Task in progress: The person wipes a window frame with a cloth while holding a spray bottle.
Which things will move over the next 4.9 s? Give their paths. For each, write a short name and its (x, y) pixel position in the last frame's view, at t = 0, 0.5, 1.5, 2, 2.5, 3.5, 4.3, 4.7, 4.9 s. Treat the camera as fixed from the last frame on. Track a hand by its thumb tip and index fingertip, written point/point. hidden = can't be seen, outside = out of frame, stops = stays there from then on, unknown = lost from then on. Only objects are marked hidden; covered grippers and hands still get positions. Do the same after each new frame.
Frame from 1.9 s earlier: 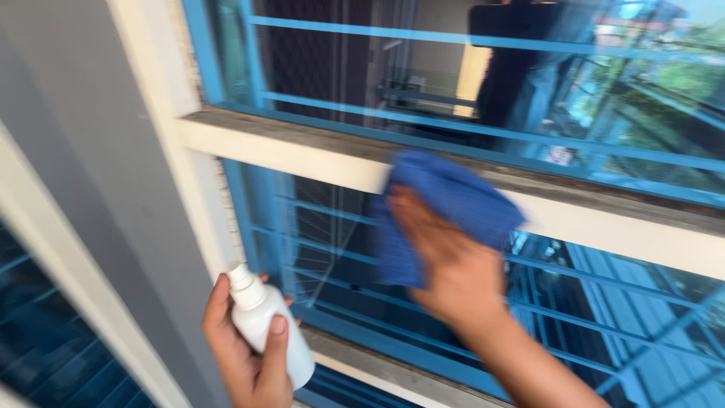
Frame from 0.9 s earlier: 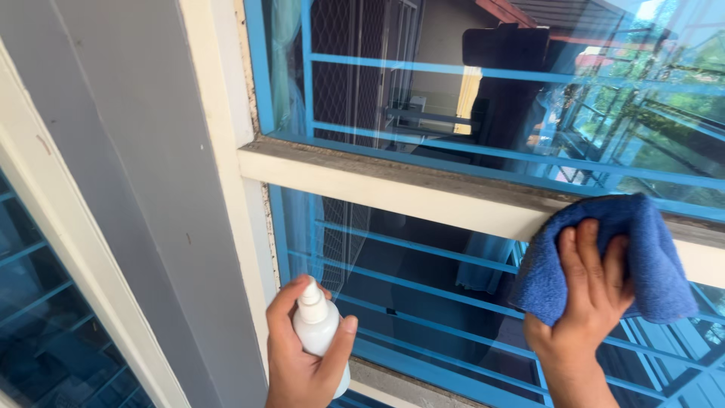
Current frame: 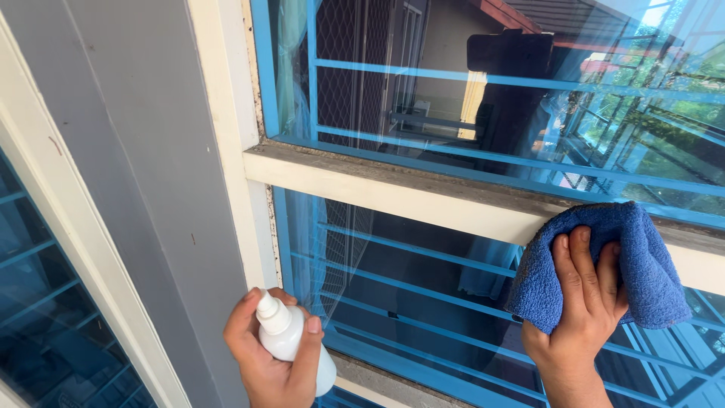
blue cloth: (598, 263) (589, 263) (515, 258) (441, 228) (379, 209) (490, 243) (374, 204) (287, 189) (293, 193)
white spray bottle: (294, 342) (262, 343) (232, 336) (226, 329) (207, 334) (238, 317) (192, 330) (185, 313) (183, 309)
left hand: (314, 322)/(258, 291) (277, 313)/(213, 292) (251, 307)/(184, 286) (247, 301)/(183, 280) (226, 318)/(159, 288) (244, 303)/(211, 272) (203, 315)/(162, 284) (209, 300)/(163, 268) (202, 297)/(162, 267)
right hand: (537, 280)/(560, 239) (530, 297)/(553, 240) (466, 291)/(484, 239) (399, 260)/(397, 214) (352, 252)/(335, 199) (443, 281)/(437, 235) (348, 247)/(324, 201) (279, 236)/(243, 189) (287, 243)/(250, 195)

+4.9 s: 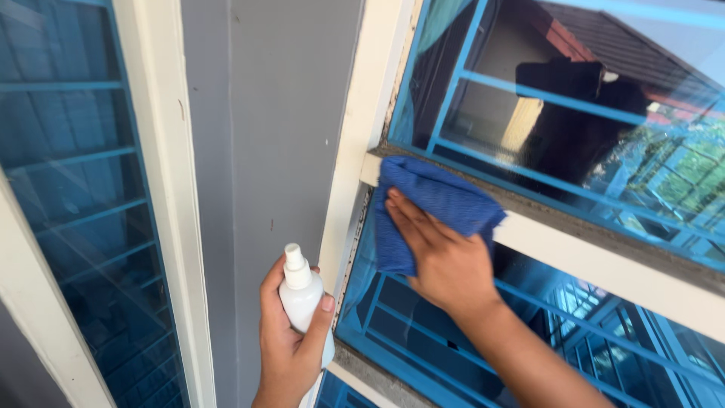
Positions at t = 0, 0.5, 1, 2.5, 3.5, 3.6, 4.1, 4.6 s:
blue cloth: (433, 211) (588, 284) (432, 207) (563, 283) (406, 199) (430, 212) (617, 317) (620, 311)
white spray bottle: (306, 306) (294, 294) (279, 289) (298, 294) (291, 294) (301, 294) (356, 296) (382, 308)
left hand: (327, 298)/(291, 257) (316, 288)/(282, 250) (298, 280)/(269, 246) (318, 285)/(290, 249) (310, 289)/(280, 252) (321, 290)/(292, 252) (374, 290)/(347, 249) (400, 305)/(373, 262)
right hand: (408, 259)/(392, 204) (529, 322)/(522, 264) (404, 253)/(386, 198) (498, 313)/(502, 262) (383, 241)/(369, 187) (405, 260)/(391, 199) (559, 359)/(563, 283) (548, 331)/(569, 276)

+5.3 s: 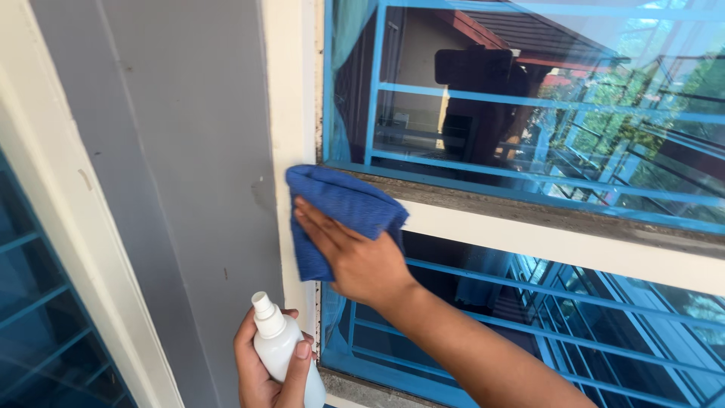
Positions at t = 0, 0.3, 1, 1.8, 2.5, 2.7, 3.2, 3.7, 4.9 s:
blue cloth: (341, 215) (371, 228) (660, 289) (427, 232) (491, 249) (568, 271) outside (545, 250) outside
white spray bottle: (285, 354) (303, 349) (374, 335) (332, 347) (351, 339) (375, 335) (399, 332) (373, 340) (422, 323)
left hand: (304, 341)/(262, 306) (322, 338)/(282, 301) (394, 322)/(352, 287) (352, 337)/(311, 296) (369, 330)/(330, 290) (391, 325)/(352, 287) (417, 323)/(377, 286) (394, 335)/(350, 300) (442, 316)/(400, 278)
right hand: (332, 267)/(300, 211) (361, 284)/(331, 221) (588, 320)/(606, 269) (411, 285)/(380, 226) (463, 291)/(443, 237) (529, 308)/(519, 255) (666, 329)/(705, 284) (486, 277)/(502, 227) outside

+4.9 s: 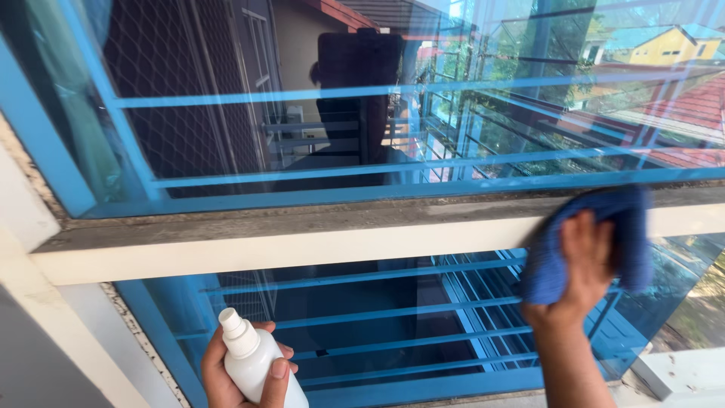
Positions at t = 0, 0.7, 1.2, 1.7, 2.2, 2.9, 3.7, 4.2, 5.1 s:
blue cloth: (589, 240) (485, 271) (318, 291) (505, 270) (687, 243) (419, 277) (575, 262) (715, 246) (427, 270)
white spray bottle: (259, 365) (255, 387) (226, 390) (284, 371) (324, 363) (294, 368) (340, 355) (360, 360) (289, 377)
left hand: (280, 349)/(230, 319) (273, 371)/(227, 338) (250, 379)/(208, 345) (306, 358)/(262, 323) (342, 350)/(296, 315) (311, 356)/(264, 318) (358, 343)/(313, 306) (377, 346)/(334, 310) (307, 365)/(256, 327)
right hand: (534, 252)/(563, 219) (448, 270)/(469, 239) (266, 330)/(268, 281) (457, 284)/(468, 253) (634, 277)/(675, 222) (364, 324)/(377, 262) (523, 281)/(538, 242) (667, 273)/(700, 223) (374, 299)/(392, 249)

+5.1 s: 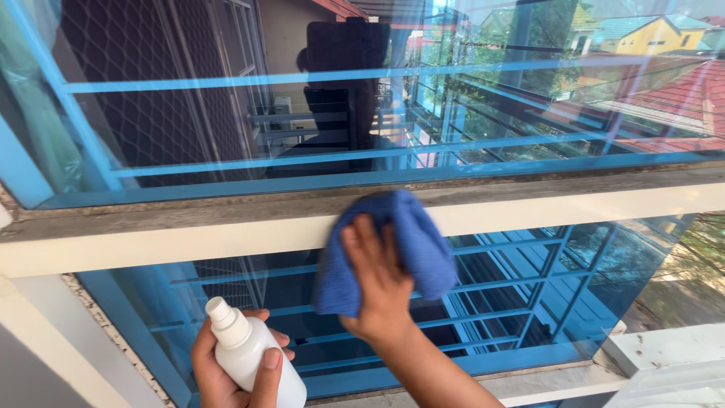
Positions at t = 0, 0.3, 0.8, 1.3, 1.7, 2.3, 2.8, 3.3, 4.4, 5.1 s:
blue cloth: (387, 249) (294, 255) (396, 266) (574, 242) (564, 267) (552, 327) (546, 328) (541, 331) (513, 322) (489, 323)
white spray bottle: (255, 356) (209, 378) (242, 369) (292, 354) (328, 346) (327, 370) (301, 390) (282, 404) outside outside
left hand: (272, 344)/(222, 309) (228, 365)/(168, 332) (265, 355)/(211, 323) (308, 341)/(260, 304) (339, 336)/(275, 289) (344, 350)/(288, 318) (318, 364)/(253, 338) (299, 374)/(232, 353) (248, 391)/(173, 377) outside
right hand: (337, 279)/(351, 229) (253, 302)/(238, 247) (358, 308)/(350, 256) (534, 264)/(557, 222) (538, 286)/(553, 237) (558, 345)/(567, 319) (550, 341)/(562, 322) (518, 341)/(562, 323) (522, 334)/(527, 318) (496, 332)/(504, 309)

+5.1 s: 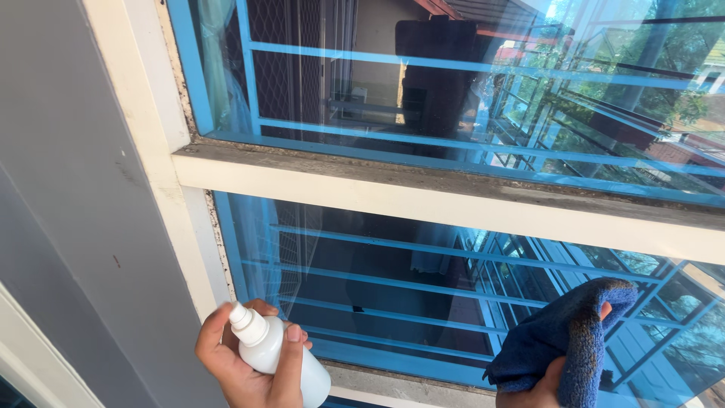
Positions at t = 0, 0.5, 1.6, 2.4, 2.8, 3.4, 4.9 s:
blue cloth: (562, 338) (536, 256) (420, 229) (503, 242) (359, 216) (310, 205) (373, 218)
white spray bottle: (279, 355) (250, 350) (227, 340) (228, 347) (194, 350) (181, 354) (188, 341)
left hand: (294, 327)/(230, 302) (267, 324)/(199, 293) (249, 314)/(183, 274) (250, 323)/(185, 284) (218, 329)/(151, 292) (206, 331)/(135, 295) (213, 314)/(146, 279)
right hand: (570, 348)/(582, 329) (495, 272)/(525, 229) (388, 280)/(372, 217) (450, 277)/(454, 231) (323, 254)/(305, 207) (292, 234)/(255, 201) (338, 255)/(316, 217)

